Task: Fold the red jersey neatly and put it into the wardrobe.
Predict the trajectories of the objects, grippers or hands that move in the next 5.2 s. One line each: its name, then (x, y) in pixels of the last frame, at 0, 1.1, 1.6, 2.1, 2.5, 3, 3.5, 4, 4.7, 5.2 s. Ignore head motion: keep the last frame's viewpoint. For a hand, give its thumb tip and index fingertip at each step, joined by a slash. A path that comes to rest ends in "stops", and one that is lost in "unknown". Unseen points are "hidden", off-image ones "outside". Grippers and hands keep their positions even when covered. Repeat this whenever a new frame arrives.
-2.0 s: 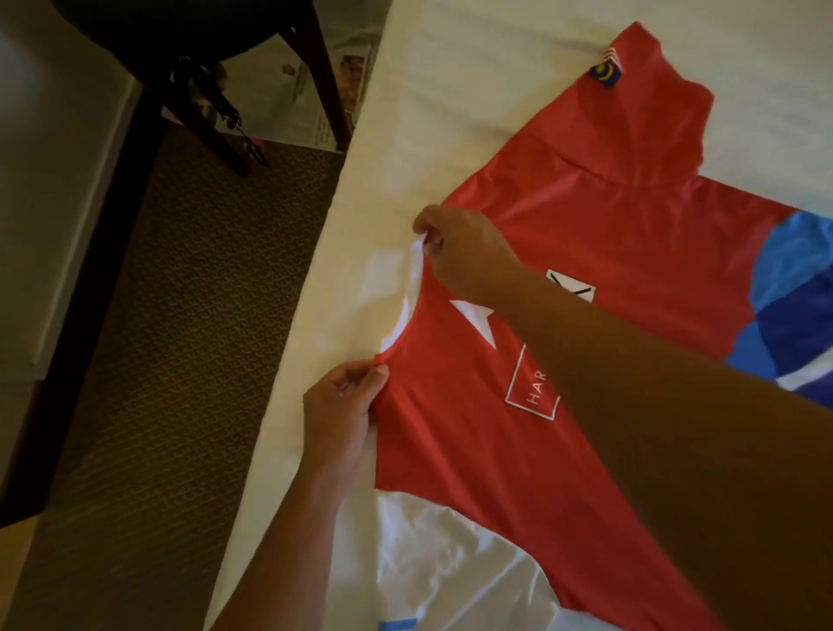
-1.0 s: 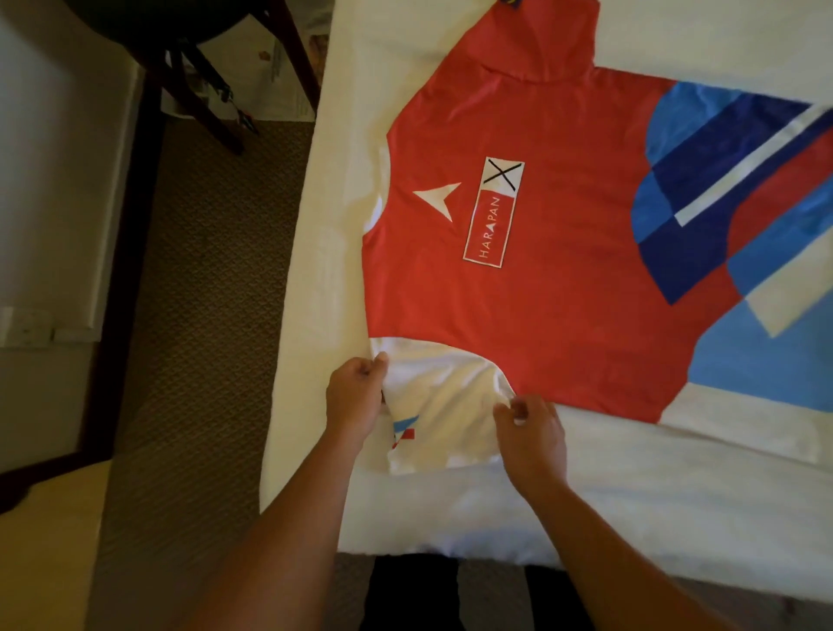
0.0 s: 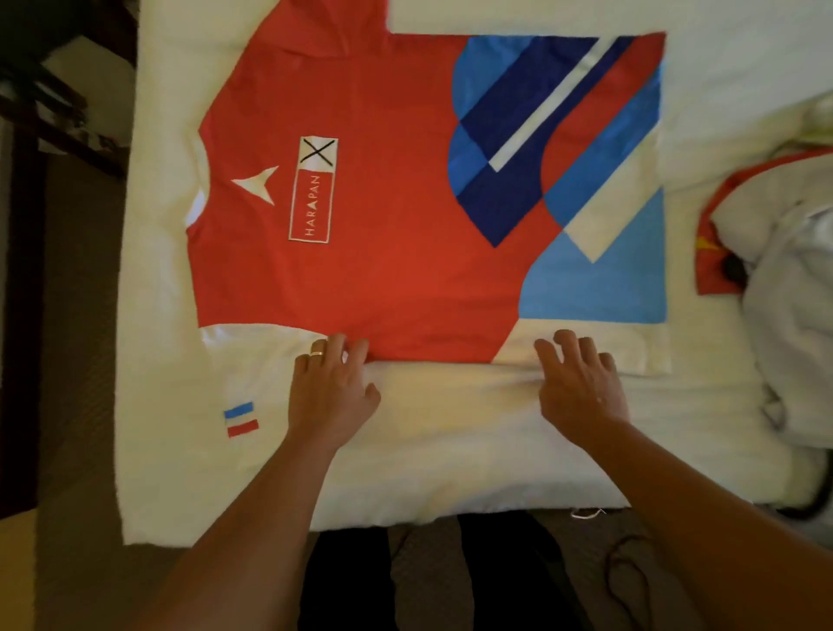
red jersey with blue and white pattern: (429, 198) (447, 186) (433, 157) (427, 146) (436, 138) (434, 148) (423, 149) (401, 133) (401, 123) (377, 112)
left hand: (369, 390)/(357, 355) (327, 357)/(332, 355) (350, 214)/(351, 228) (358, 157)/(349, 165) (437, 181)/(417, 154) (474, 232)/(453, 184) (331, 246)/(320, 231) (251, 45)/(240, 37) (222, 194)/(224, 211) (212, 221)/(210, 221)
right hand: (563, 393)/(550, 357) (637, 356)/(623, 349) (634, 237)/(619, 234) (628, 187)/(614, 185) (566, 202)/(571, 180) (599, 220)/(627, 189) (411, 224)/(414, 202) (380, 194)/(384, 200) (335, 108)/(345, 104) (283, 110)/(282, 107)

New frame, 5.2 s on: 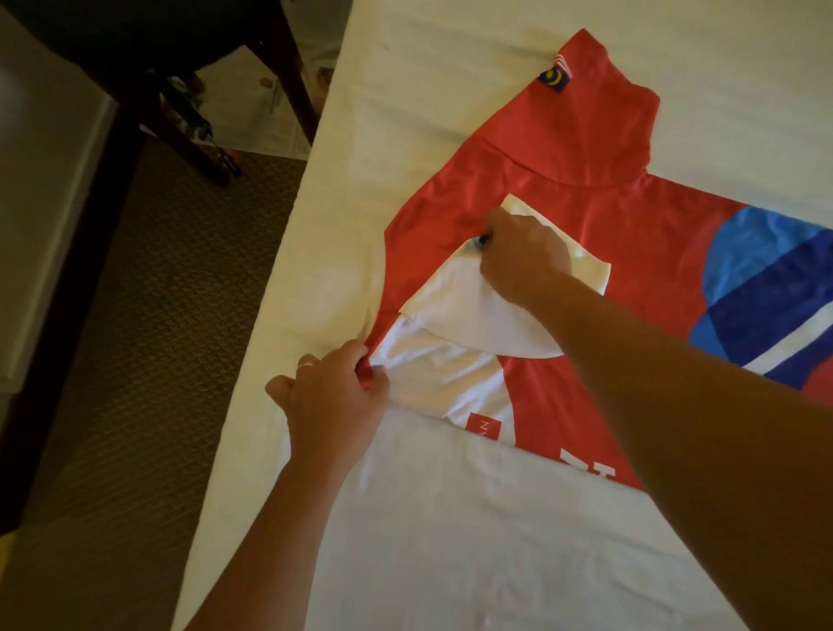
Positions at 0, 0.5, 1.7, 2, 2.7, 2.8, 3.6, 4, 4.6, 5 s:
red jersey with blue and white pattern: (651, 306) (653, 301) (661, 348) (668, 350) (671, 348) (663, 345) (657, 368) (637, 455) (645, 456) (633, 442)
left hand: (373, 360)/(366, 353) (397, 393)/(388, 370) (371, 390)/(377, 365) (416, 394)/(401, 370) (485, 466)/(520, 397) (482, 449)/(510, 392) (435, 477)/(501, 418) (421, 613)/(480, 537) (606, 440)/(588, 414) (606, 318)/(626, 274)
right hand: (494, 236)/(488, 227) (501, 242)/(496, 217) (592, 454)/(591, 450) (585, 428)/(586, 423) (684, 530)/(694, 467) (739, 547)/(747, 486) outside/(821, 532) outside/(831, 604) outside outside

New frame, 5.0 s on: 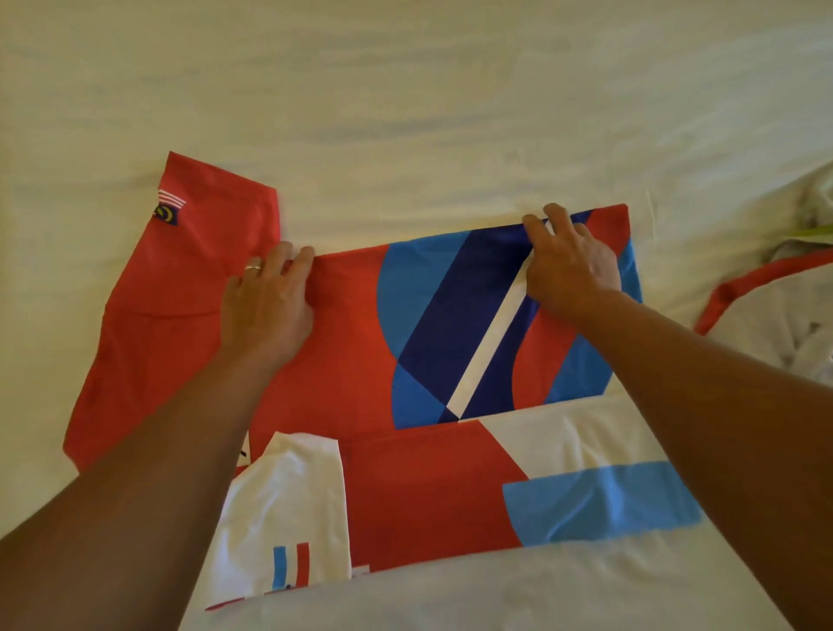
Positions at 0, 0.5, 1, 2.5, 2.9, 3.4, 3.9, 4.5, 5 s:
red jersey with blue and white pattern: (364, 397) (369, 423) (368, 462) (369, 451) (353, 460) (380, 462) (310, 491) (346, 498) (368, 491)
left hand: (296, 297)/(300, 250) (272, 319)/(268, 306) (294, 462)/(282, 455) (455, 424)/(424, 362) (458, 428)/(430, 364) (274, 541)/(255, 490) (235, 560)/(229, 497) (147, 561)/(140, 564) (147, 588)/(148, 593)
right hand: (545, 262)/(535, 218) (583, 277)/(577, 269) (642, 430)/(636, 429) (517, 383)/(525, 343) (557, 383)/(587, 336) (309, 354)/(337, 336) (219, 372)/(226, 371) (238, 525)/(268, 516) (278, 558)/(289, 569)

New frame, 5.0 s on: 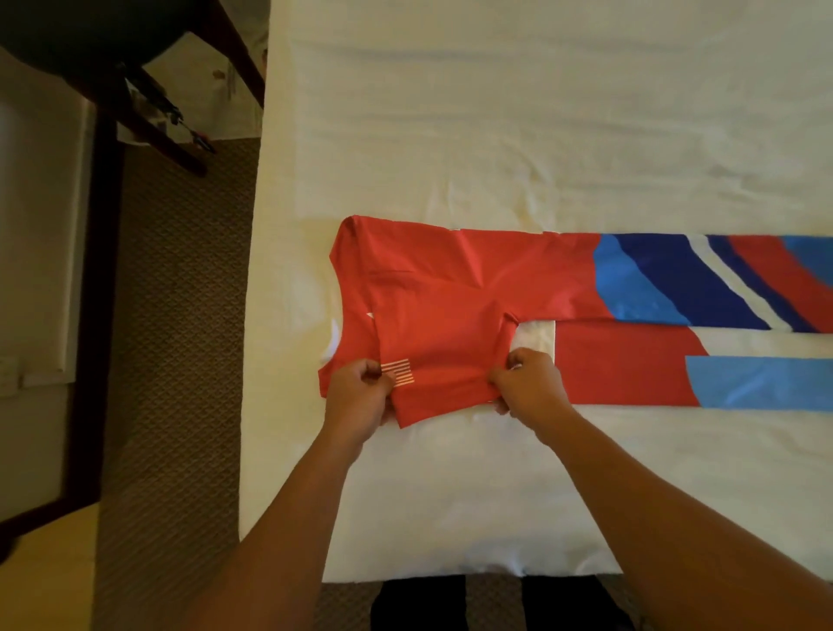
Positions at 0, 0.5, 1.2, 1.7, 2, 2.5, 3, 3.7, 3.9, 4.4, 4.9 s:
red jersey with blue and white pattern: (603, 320) (590, 309) (576, 300) (581, 307) (586, 311) (592, 310) (593, 307) (588, 303) (590, 306) (587, 316) (608, 313)
left hand: (394, 373)/(396, 375) (360, 232)/(338, 225) (405, 264)/(393, 225) (392, 281)/(378, 225) (393, 284)/(388, 238) (414, 263)/(403, 262) (408, 225)/(397, 223) (457, 270)/(419, 224) (457, 276)/(419, 221) (584, 320)/(574, 286) (795, 395)/(784, 363)
right hand: (498, 373)/(503, 384) (489, 243)/(489, 226) (444, 274)/(454, 245) (395, 345)/(423, 331) (393, 389)/(405, 372) (489, 304)/(488, 309) (538, 234)/(540, 233) (481, 281)/(506, 240) (485, 287)/(511, 241) (657, 282)/(660, 263) (827, 268)/(809, 244)

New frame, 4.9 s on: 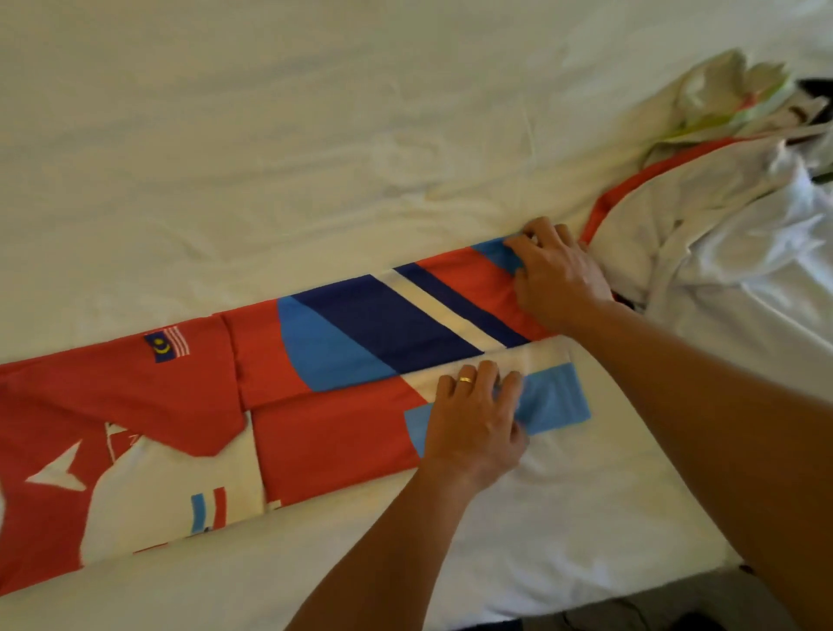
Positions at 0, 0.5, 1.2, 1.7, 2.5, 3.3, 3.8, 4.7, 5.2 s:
red jersey with blue and white pattern: (293, 397) (301, 396) (146, 454) (58, 479) (50, 470) (128, 439) (124, 446) outside (123, 461)
left hand: (518, 424)/(509, 385) (554, 418)/(553, 408) (242, 517)/(249, 499) (16, 571)/outside outside (118, 486)/(84, 435) (46, 437)/(28, 395) outside (42, 596)/(47, 584)
right hand: (526, 269)/(512, 244) (513, 261)/(514, 259) (232, 330)/(227, 325) (39, 366)/(45, 374) (36, 382)/(58, 377) (155, 472)/(170, 413) (203, 384)/(206, 346) outside (263, 509)/(237, 485)

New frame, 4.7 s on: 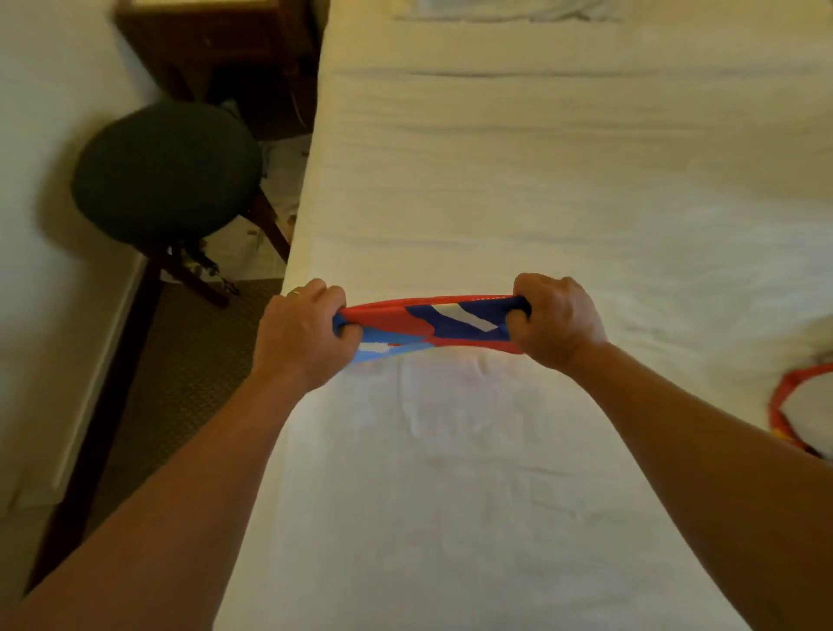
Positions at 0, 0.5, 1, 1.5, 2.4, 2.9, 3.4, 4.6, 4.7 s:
red jersey with blue and white pattern: (432, 323) (430, 452) (429, 475) (429, 473) (435, 469) (379, 552) outside hidden hidden
left hand: (351, 321)/(337, 320) (345, 538)/(354, 529) (394, 513)/(377, 498) (382, 445)/(346, 421) (346, 444)/(349, 426) (146, 555)/(154, 491) unknown
right hand: (522, 309)/(523, 313) (516, 528)/(513, 497) (486, 488)/(496, 476) (482, 445)/(498, 415) (513, 430)/(514, 429) (522, 422)/(510, 406) outside unknown

